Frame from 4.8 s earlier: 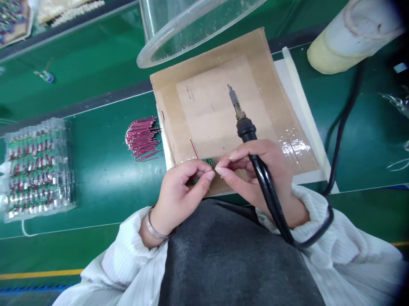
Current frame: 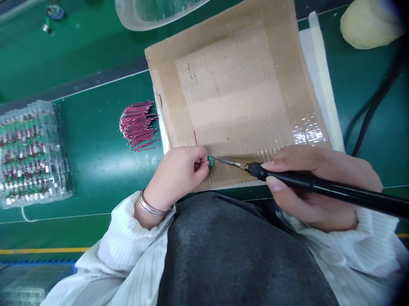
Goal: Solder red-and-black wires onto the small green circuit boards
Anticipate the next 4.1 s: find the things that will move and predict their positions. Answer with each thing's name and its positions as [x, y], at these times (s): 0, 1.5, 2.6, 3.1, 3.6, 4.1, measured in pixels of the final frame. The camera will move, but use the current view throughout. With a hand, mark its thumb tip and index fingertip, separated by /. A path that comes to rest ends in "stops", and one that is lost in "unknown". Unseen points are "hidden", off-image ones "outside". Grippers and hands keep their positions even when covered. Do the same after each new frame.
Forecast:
black soldering iron: [295, 180] [294, 183] [293, 183] [287, 181] [285, 181] [285, 192]
right hand: [268, 173]/[266, 170] [270, 176]/[269, 177] [266, 176]/[264, 175] [260, 174]/[258, 172] [256, 174]/[257, 172] [258, 183]/[259, 185]

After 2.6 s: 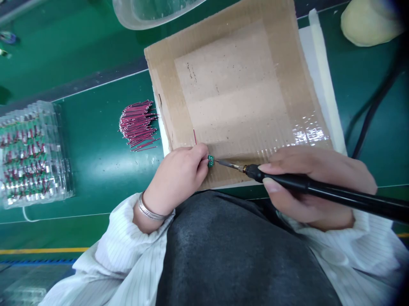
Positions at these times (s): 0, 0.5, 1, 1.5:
black soldering iron: [293, 182] [287, 180] [285, 180] [284, 192]
right hand: [266, 175]/[264, 174] [259, 174]/[257, 171] [256, 173]/[256, 171] [258, 183]/[258, 184]

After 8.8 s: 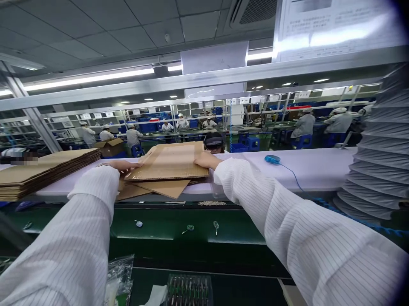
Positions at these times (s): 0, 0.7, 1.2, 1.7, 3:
stack of cardboard sheets: [169, 163] [158, 169] [133, 215] [217, 248] outside

